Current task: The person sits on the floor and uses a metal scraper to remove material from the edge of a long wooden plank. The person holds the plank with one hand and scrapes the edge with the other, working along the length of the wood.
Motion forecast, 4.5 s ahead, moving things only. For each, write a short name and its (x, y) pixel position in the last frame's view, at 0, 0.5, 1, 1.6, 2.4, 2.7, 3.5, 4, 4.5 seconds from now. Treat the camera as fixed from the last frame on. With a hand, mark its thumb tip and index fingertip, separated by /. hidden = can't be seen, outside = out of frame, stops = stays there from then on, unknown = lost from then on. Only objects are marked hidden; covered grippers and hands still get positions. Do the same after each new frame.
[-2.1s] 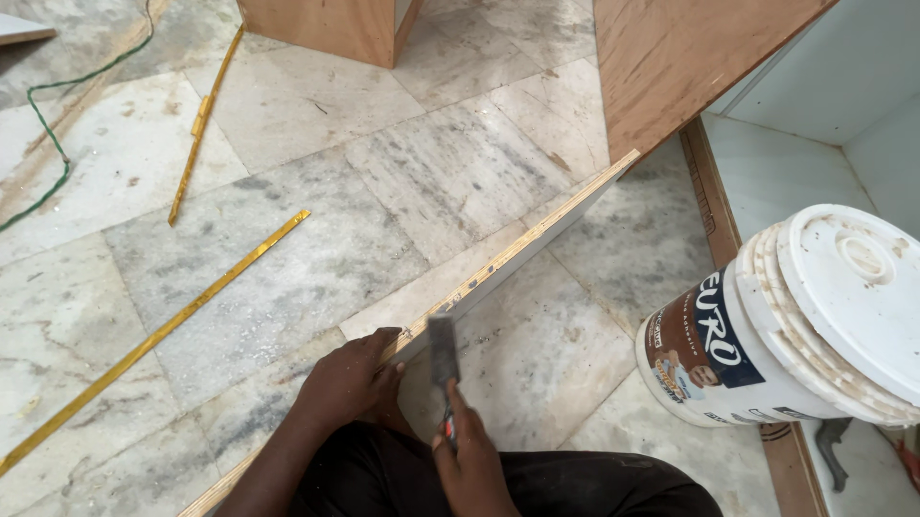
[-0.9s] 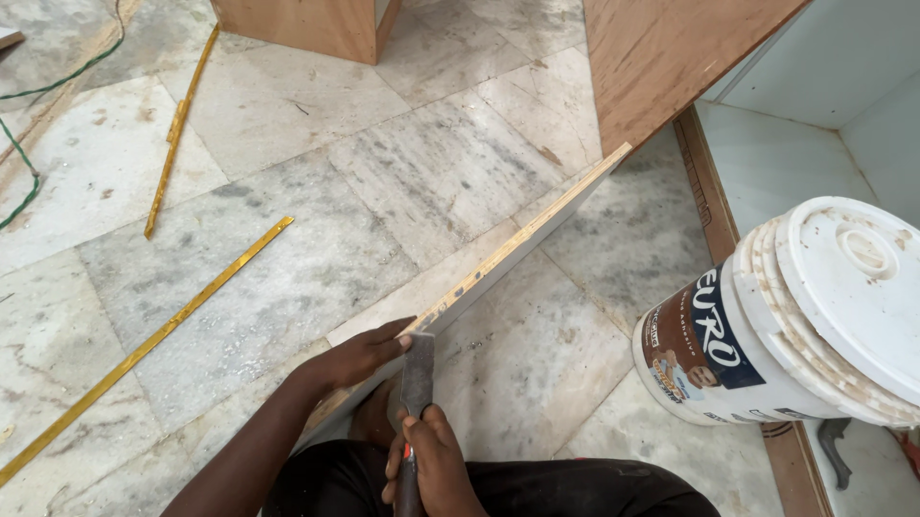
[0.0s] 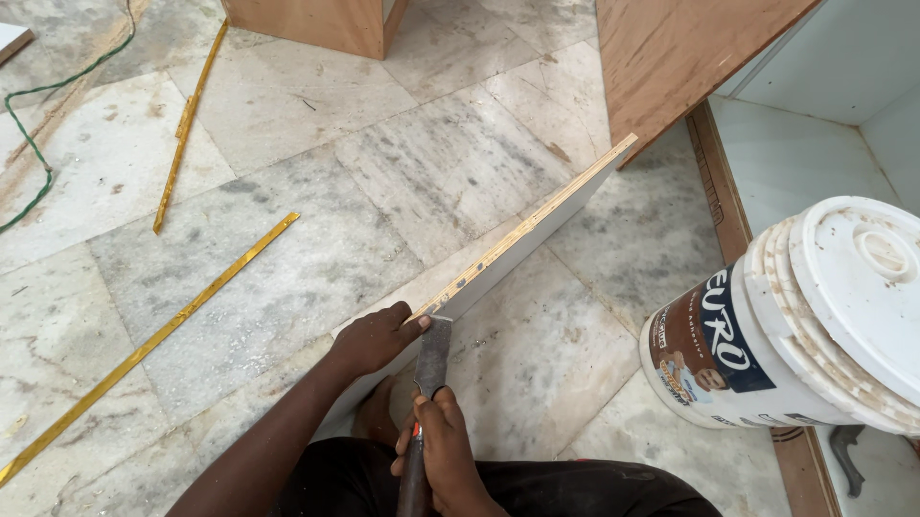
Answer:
long plywood plank with grey face: (451, 302) (452, 324) (418, 354) (382, 389) (350, 387) (333, 388) (335, 385) (349, 378) (351, 382)
metal scraper with dark handle: (424, 411) (422, 426) (448, 425) (520, 431) (496, 388) (494, 374) (496, 374) (527, 370) (569, 375)
left hand: (427, 321)/(408, 326) (432, 348)/(435, 320) (398, 432)/(419, 357) (370, 428)/(390, 374) (335, 414)/(347, 375) (328, 407)/(297, 392) (332, 405)/(297, 395) stops
right hand: (420, 396)/(410, 403) (419, 416)/(405, 421) (446, 418)/(435, 419) (512, 440)/(519, 377) (488, 401)/(440, 365) (489, 381)/(439, 353) (486, 379)/(439, 349) (524, 375)/(473, 341) (551, 374)/(518, 335)

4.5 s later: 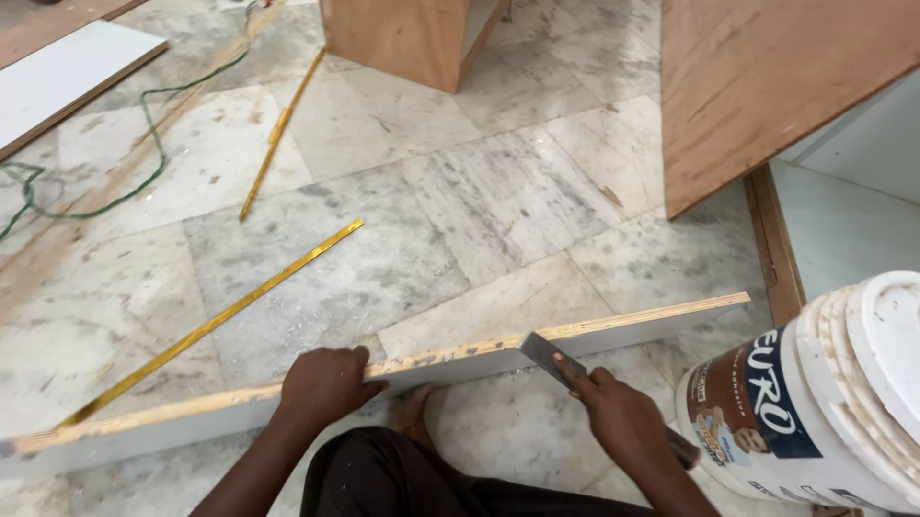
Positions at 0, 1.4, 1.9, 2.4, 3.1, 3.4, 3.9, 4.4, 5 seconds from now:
long plywood plank with grey face: (397, 373) hidden (424, 254) (508, 199) (496, 199) (484, 206) (469, 200) (448, 200) (450, 196)
metal scraper with dark handle: (604, 398) (427, 327) (524, 406) (555, 437) (533, 449) (502, 455) (473, 443) (449, 410) (453, 404)
right hand: (586, 394)/(558, 353) (398, 297)/(439, 286) (503, 398)/(520, 379) (533, 437)/(551, 415) (526, 446)/(538, 416) (492, 460)/(502, 417) (456, 449)/(472, 407) (437, 425)/(416, 375) (436, 417)/(414, 372)

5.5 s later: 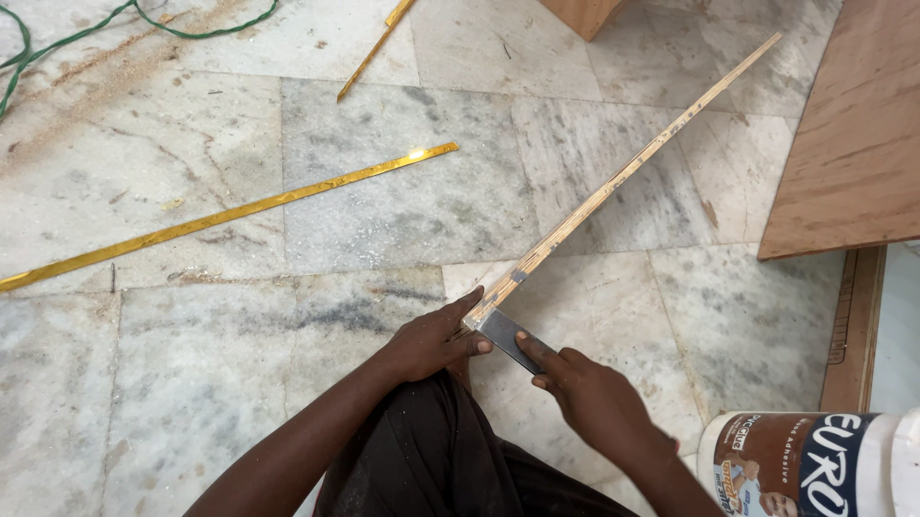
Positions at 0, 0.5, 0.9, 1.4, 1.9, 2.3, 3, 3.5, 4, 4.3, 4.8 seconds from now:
metal scraper with dark handle: (561, 373) (563, 372) (551, 378) (565, 380) (543, 384) (552, 385) (527, 380) (551, 393) (543, 387) stops
right hand: (533, 385)/(516, 332) (537, 385)/(516, 332) (523, 381)/(511, 330) (532, 388)/(512, 335) (516, 385)/(506, 332) (523, 392)/(508, 339) (504, 377)/(503, 329) (520, 392)/(509, 341) stops

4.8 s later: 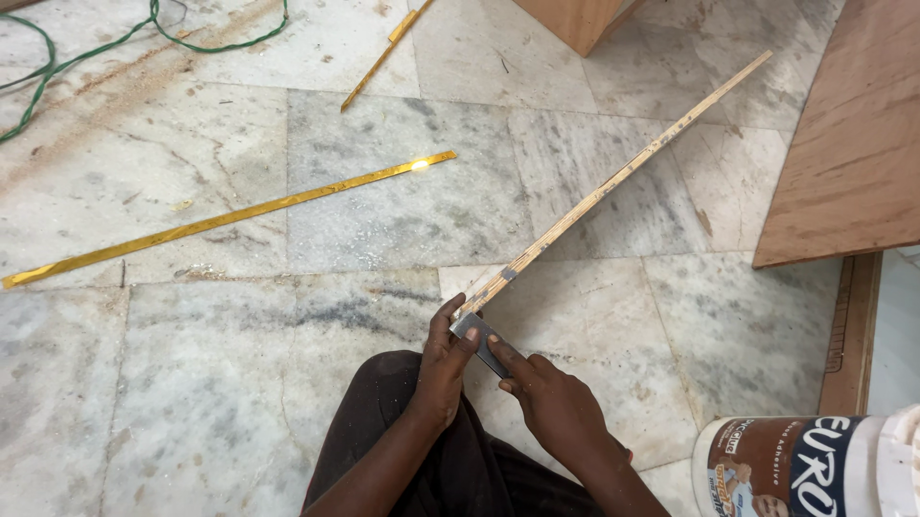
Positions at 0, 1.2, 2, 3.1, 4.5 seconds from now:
long plywood plank with grey face: (614, 181) (615, 187) (615, 193) (618, 205) (621, 203)
metal scraper with dark handle: (526, 382) (519, 388) (499, 424) (500, 410) (466, 426)
left hand: (474, 327)/(464, 297) (477, 337)/(462, 304) (467, 332)/(464, 308) (443, 325)/(456, 308) (425, 330)/(464, 318)
right hand: (501, 387)/(490, 336) (498, 383)/(502, 336) (475, 384)/(488, 345) (481, 376)/(497, 341) (452, 391)/(472, 349)

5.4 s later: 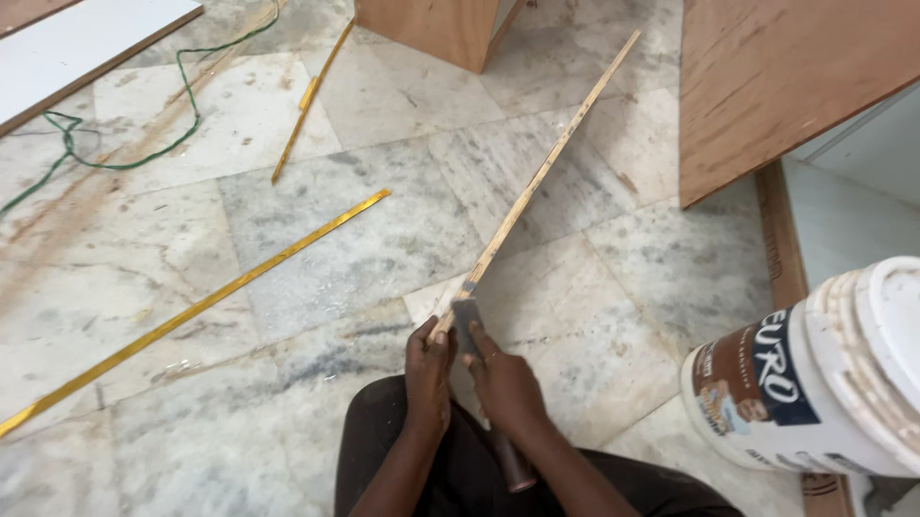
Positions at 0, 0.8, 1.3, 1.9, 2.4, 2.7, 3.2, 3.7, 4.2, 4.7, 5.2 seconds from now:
long plywood plank with grey face: (539, 178) (538, 171) (552, 160) (557, 164) (558, 180) (555, 190) (546, 205) (544, 196) stops
metal scraper with dark handle: (490, 391) (495, 381) (537, 363) (556, 400) (553, 411) (571, 406) (541, 405) (465, 397) (471, 346) (509, 406) (506, 408)
left hand: (434, 333)/(438, 318) (451, 331)/(442, 316) (470, 333)/(457, 321) (462, 289)/(451, 279) (469, 295)/(450, 286) (453, 327)/(438, 301) (449, 330)/(439, 301) (443, 337)/(438, 293) (446, 336)/(443, 289) (450, 336)/(446, 289) (460, 342)/(444, 311)
right hand: (467, 352)/(477, 319) (478, 344)/(477, 306) (525, 348)/(534, 343) (554, 386)/(543, 386) (553, 407)/(547, 386) (574, 399)/(567, 384) (543, 389)/(533, 370) (462, 379)/(466, 349) (474, 326)/(466, 315) (503, 384)/(512, 353) (495, 404)/(510, 366)

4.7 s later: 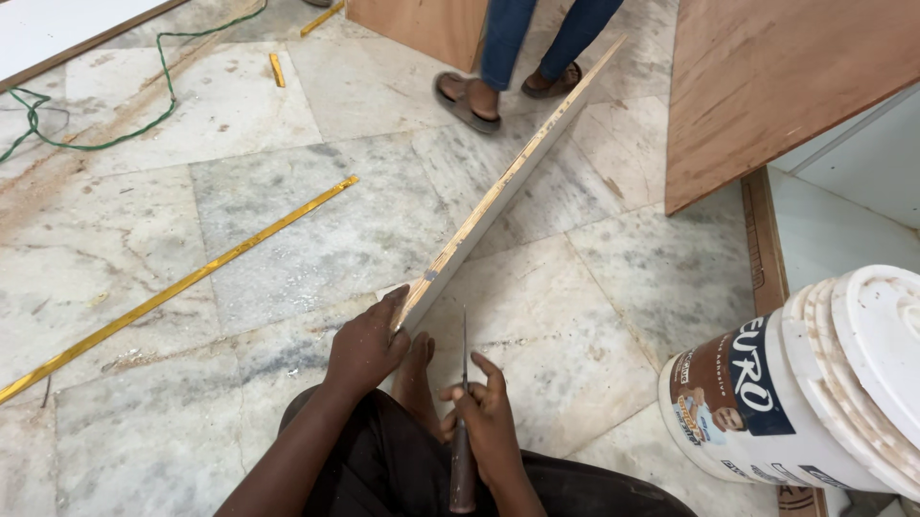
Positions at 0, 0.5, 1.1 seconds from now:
metal scraper with dark handle: (464, 409) (460, 411) (454, 379)
left hand: (405, 334)/(404, 284) (415, 340)/(400, 308) (415, 358)/(411, 306)
right hand: (458, 385)/(472, 354) (448, 407)/(467, 367) (444, 373)/(451, 335)

